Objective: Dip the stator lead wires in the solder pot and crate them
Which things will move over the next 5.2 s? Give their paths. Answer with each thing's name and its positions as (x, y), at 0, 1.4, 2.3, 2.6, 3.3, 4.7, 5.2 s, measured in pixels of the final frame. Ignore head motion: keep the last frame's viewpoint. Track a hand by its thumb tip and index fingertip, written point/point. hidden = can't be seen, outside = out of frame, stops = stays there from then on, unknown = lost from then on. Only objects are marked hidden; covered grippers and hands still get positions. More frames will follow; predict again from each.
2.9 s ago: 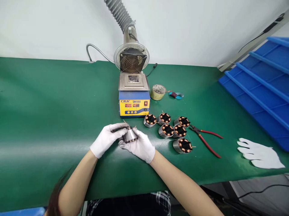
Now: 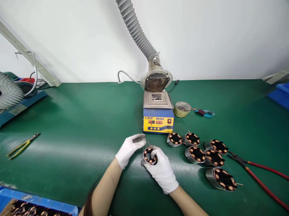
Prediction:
copper-wound motor stator: (150, 156) (149, 156) (148, 156) (149, 155) (172, 86) (160, 90) (174, 80)
left hand: (147, 138)/(145, 135) (147, 145)/(144, 144) (143, 137)/(141, 137) (134, 131)/(136, 134) (145, 142)/(149, 142) stops
right hand: (145, 159)/(151, 157) (144, 161)/(149, 143) (144, 162)/(149, 142) (144, 162)/(149, 145) (167, 87)/(168, 81) (153, 92)/(156, 86) (169, 73)/(170, 75)

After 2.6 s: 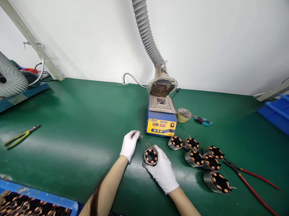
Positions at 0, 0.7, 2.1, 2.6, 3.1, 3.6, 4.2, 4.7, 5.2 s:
copper-wound motor stator: (151, 157) (180, 93) (165, 96) (180, 88) (180, 87) (182, 89) (171, 96) (166, 96) (165, 96)
left hand: (139, 131)/(140, 134) (147, 143)/(151, 144) stops
right hand: (146, 163)/(151, 146) (175, 93)/(175, 88) (159, 97)/(162, 92) (176, 81)/(176, 83) (178, 80)/(178, 81) (181, 83)/(181, 84) (172, 99)/(168, 93) (168, 96)/(161, 96) (168, 96)/(161, 96)

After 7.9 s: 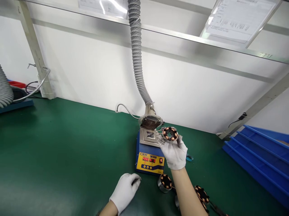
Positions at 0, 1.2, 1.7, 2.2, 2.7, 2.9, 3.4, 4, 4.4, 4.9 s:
copper-wound motor stator: (170, 135) outside hidden hidden hidden hidden hidden hidden hidden hidden
copper-wound motor stator: (165, 183) (165, 183) (165, 183) (165, 183) (156, 189) (148, 195) (149, 197) (149, 196) (153, 195) (155, 197)
left hand: (138, 179)/(141, 181) outside unknown

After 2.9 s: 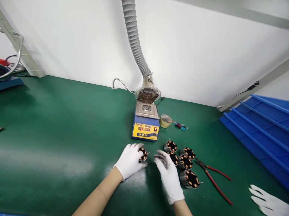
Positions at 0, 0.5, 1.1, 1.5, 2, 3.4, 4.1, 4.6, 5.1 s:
copper-wound motor stator: (142, 154) (141, 155) (141, 154) (145, 154) (147, 155) (139, 157) (139, 156) (138, 157) (152, 147)
left hand: (146, 165)/(144, 157) (143, 168)/(146, 148) (145, 148)/(144, 144) (136, 142)/(136, 136) (144, 159)/(146, 148) (138, 142)/(135, 139) (141, 144)/(140, 141) (140, 150)/(139, 147) (134, 139)/(132, 148)
right hand: (154, 158)/(154, 151) (145, 152)/(139, 151) (145, 152)/(139, 150) (149, 147)/(139, 149) (150, 149)/(142, 150) (131, 162)/(139, 155) (132, 162)/(139, 156) (131, 162)/(139, 156) (148, 152)/(150, 141)

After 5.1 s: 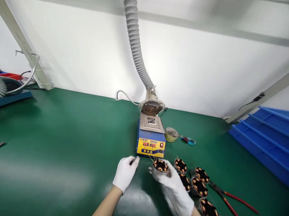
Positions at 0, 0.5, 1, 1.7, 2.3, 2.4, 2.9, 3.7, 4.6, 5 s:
copper-wound motor stator: (160, 167) (166, 115) (160, 115) (159, 115) (169, 110) (168, 110) (165, 110) (172, 116) (168, 117) (160, 115)
left hand: (139, 156)/(136, 166) (147, 168)/(145, 176) (148, 169)/(147, 175) (148, 169)/(146, 176) (148, 168)/(146, 176) (148, 168)/(147, 175) (148, 167)/(147, 174) (149, 167)/(147, 174) (147, 169)/(147, 176) (148, 170)/(147, 176)
right hand: (155, 173)/(157, 159) (159, 117)/(162, 112) (154, 116)/(156, 111) (153, 116)/(156, 112) (162, 106)/(164, 106) (163, 104)/(164, 105) (163, 104)/(163, 105) (172, 123)/(173, 109) (166, 121)/(164, 112) (161, 117)/(157, 112)

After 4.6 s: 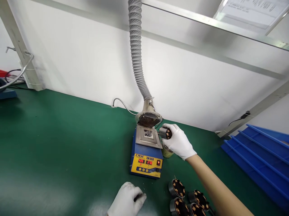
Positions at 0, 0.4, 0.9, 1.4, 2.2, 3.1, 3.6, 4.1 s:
copper-wound motor stator: (165, 133) (157, 128) (155, 129) (155, 128) (155, 128) (162, 126) (162, 124) (166, 125)
right hand: (164, 137)/(162, 126) (158, 131)/(154, 125) (156, 129)/(151, 126) (156, 129)/(151, 125) (156, 128)/(152, 125) (163, 128)/(160, 122) (157, 127)/(162, 122) (170, 122)/(165, 121)

